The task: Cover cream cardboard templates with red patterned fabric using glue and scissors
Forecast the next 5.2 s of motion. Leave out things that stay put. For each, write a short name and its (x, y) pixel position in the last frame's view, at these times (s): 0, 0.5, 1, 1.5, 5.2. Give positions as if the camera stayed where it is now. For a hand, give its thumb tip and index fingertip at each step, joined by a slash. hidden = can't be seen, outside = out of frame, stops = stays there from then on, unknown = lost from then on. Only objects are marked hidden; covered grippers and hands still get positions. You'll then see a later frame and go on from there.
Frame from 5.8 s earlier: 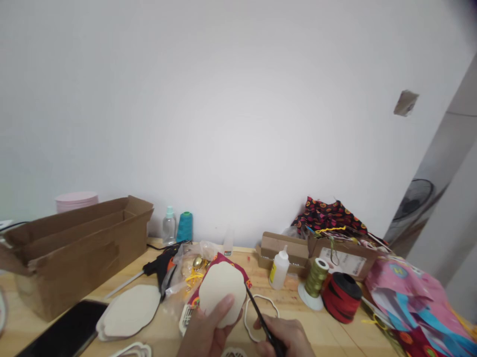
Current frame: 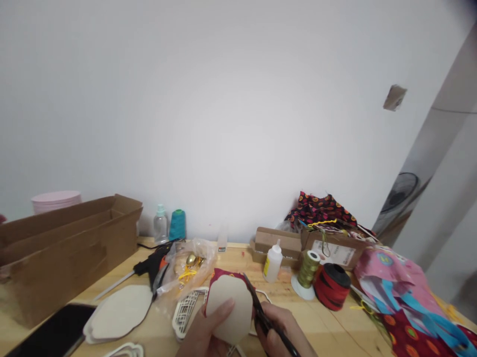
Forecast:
cream cardboard template backed with red patterned fabric: (229, 305) (229, 305) (230, 306) (229, 305) (221, 298)
left hand: (237, 298)/(236, 287) (239, 299)/(237, 289) (240, 299)/(239, 290) (236, 298)/(235, 288) (231, 291)/(228, 278)

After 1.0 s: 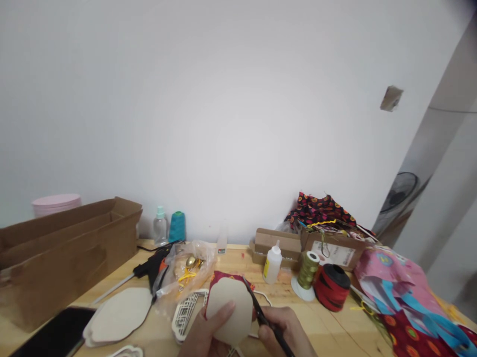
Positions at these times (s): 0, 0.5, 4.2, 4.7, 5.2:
cream cardboard template backed with red patterned fabric: (230, 307) (228, 307) (220, 300) (224, 303) (228, 307)
left hand: (239, 300)/(238, 291) (235, 300)/(235, 289) (230, 292)/(228, 279) (234, 296)/(231, 288) (238, 301)/(236, 290)
right hand: (259, 335)/(244, 333) (260, 330)/(254, 333) unknown

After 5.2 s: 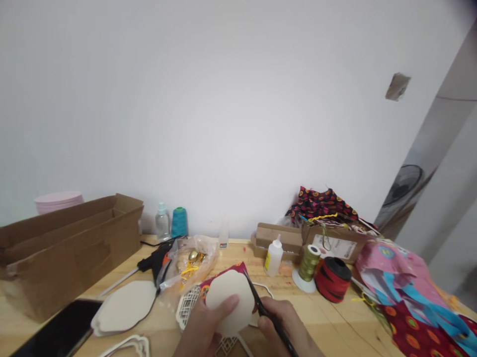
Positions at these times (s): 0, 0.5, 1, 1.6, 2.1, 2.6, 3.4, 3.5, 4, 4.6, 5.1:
cream cardboard template backed with red patterned fabric: (230, 299) (229, 300) (227, 299) (226, 300) (225, 304) (221, 306) (222, 311) (222, 312) (222, 314) (222, 319) (222, 323)
black scissors: hidden (264, 310) (265, 310) (267, 313) (271, 315) (274, 319) (274, 322) (274, 322) (274, 323) (280, 325) (281, 325)
left hand: (239, 293)/(238, 283) (238, 293)/(236, 283) (236, 293)/(235, 282) (235, 292)/(232, 283) (234, 297)/(233, 282) (232, 299)/(228, 283) (233, 305)/(231, 287) (233, 306)/(230, 287) (232, 308)/(230, 288) (232, 316)/(232, 294) (231, 323)/(234, 300)

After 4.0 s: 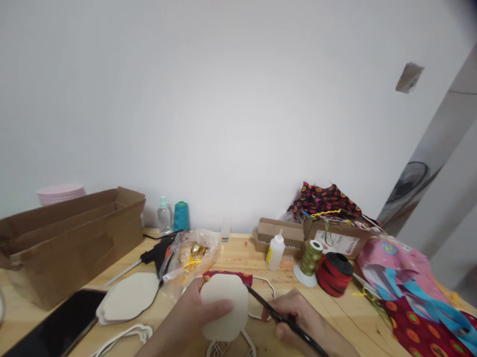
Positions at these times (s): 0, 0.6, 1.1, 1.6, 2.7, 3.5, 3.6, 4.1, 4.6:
cream cardboard template backed with red patterned fabric: (224, 305) (224, 310) (224, 314) (223, 308) (232, 310) (235, 310) (236, 310) (232, 311) (228, 312)
left hand: (235, 300)/(231, 280) (234, 308)/(234, 287) (234, 315)/(236, 292) (232, 304)/(234, 281) (246, 307)/(248, 285) (247, 307)/(248, 295) (247, 307)/(249, 294) (246, 309)/(243, 295) (239, 313)/(239, 296)
right hand: (276, 333)/(267, 328) (280, 344)/(268, 326) (281, 354)/(269, 326) (280, 354)/(267, 305) (277, 330)/(259, 324) (276, 333)/(260, 325) (276, 333)/(261, 320) (273, 337)/(264, 323) outside/(265, 315)

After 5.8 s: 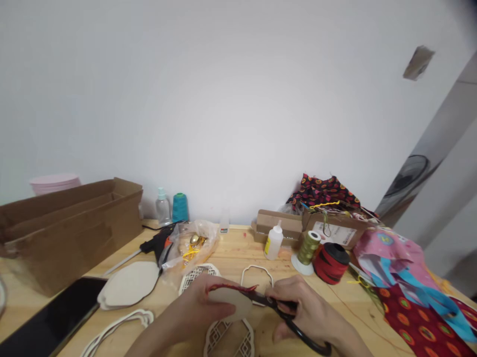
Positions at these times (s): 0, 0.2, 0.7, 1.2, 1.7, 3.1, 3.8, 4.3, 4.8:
cream cardboard template backed with red patterned fabric: (230, 301) (229, 302) (228, 300) (223, 284) (222, 281) (217, 268) (221, 272) (220, 272) (217, 269)
black scissors: (274, 303) (274, 303) (274, 299) (272, 299) (274, 297) hidden hidden (267, 295) (267, 296)
left hand: (230, 311)/(248, 294) (229, 312)/(247, 297) (232, 306)/(238, 288) (232, 280)/(230, 270) (232, 273)/(221, 254) (220, 264)/(217, 249) (227, 266)/(216, 247) stops
right hand: (269, 345)/(284, 322) (267, 341)/(282, 321) (266, 331)/(278, 315) (266, 321)/(257, 301) (267, 336)/(261, 300) unknown

